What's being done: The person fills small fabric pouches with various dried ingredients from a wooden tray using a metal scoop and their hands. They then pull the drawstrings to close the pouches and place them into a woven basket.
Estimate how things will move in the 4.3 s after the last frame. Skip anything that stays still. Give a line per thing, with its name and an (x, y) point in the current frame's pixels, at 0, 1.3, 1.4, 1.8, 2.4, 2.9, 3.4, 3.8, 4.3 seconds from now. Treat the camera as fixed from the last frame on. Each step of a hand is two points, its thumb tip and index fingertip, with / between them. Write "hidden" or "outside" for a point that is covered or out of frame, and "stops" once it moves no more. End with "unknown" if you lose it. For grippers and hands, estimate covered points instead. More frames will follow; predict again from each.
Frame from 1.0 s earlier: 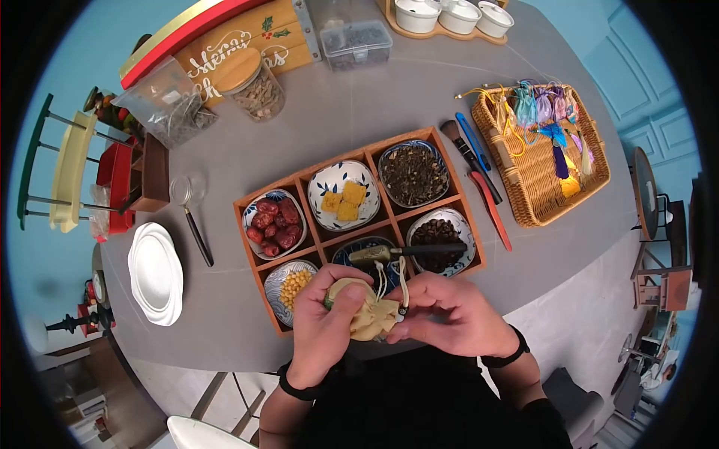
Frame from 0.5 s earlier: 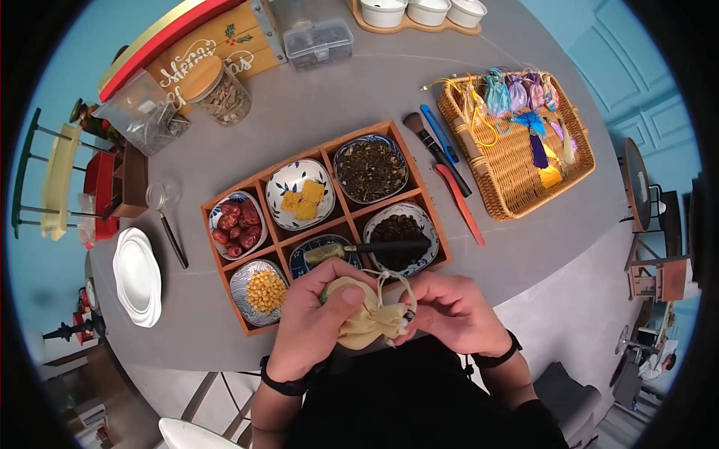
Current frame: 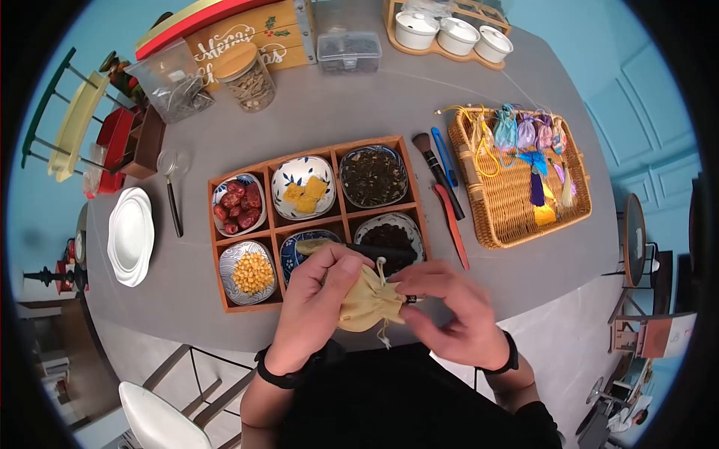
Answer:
yellow drawstring pouch with tassel: (366, 301) (256, 311) (240, 307) (214, 305) (192, 293) (181, 296) (175, 285) (184, 290) (181, 281)
dried red date: hidden hidden hidden hidden hidden (222, 200) (204, 228) (192, 251) (178, 279)
left hand: (353, 260)/(367, 268) (220, 274)/(245, 271) (208, 272)/(237, 268) (193, 266)/(226, 270) (168, 266)/(204, 270) (154, 272)/(171, 269) (159, 272)/(182, 264) (162, 280)/(192, 271) (161, 266)/(186, 265)
right hand: (401, 310)/(403, 288) (288, 337)/(277, 309) (269, 335)/(262, 311) (231, 329)/(225, 313) (209, 302)/(200, 287) (235, 201)/(230, 185) (178, 289)/(176, 282) (190, 292)/(196, 284) (189, 283)/(182, 271)

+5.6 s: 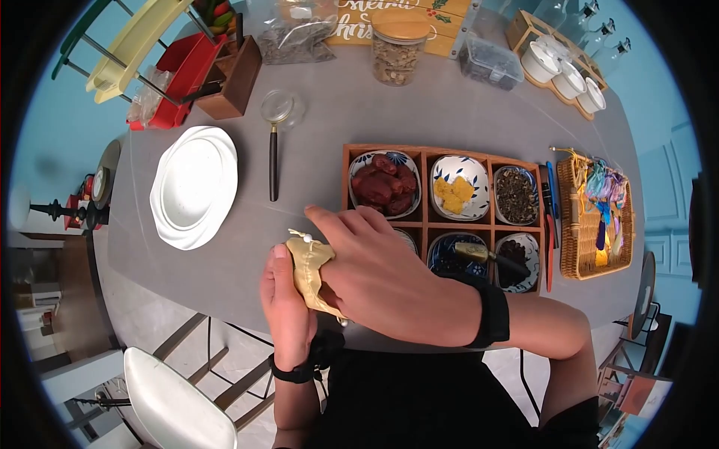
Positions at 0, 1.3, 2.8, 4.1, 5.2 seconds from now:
yellow drawstring pouch with tassel: (311, 273) (335, 262) (595, 244) (582, 249) (582, 249)
pinkish-beige drawstring pouch: (621, 191) (621, 191) (621, 191) (623, 193) (494, 309)
left hand: (274, 245)/(302, 246) (323, 269)/(305, 244) (267, 237)/(273, 227) (311, 220)/(310, 261) (485, 330)/(490, 301)
right hand: (327, 288)/(338, 275) (379, 279)/(369, 227) (607, 234)/(602, 229) (618, 193)/(624, 191) (497, 348)/(518, 306)

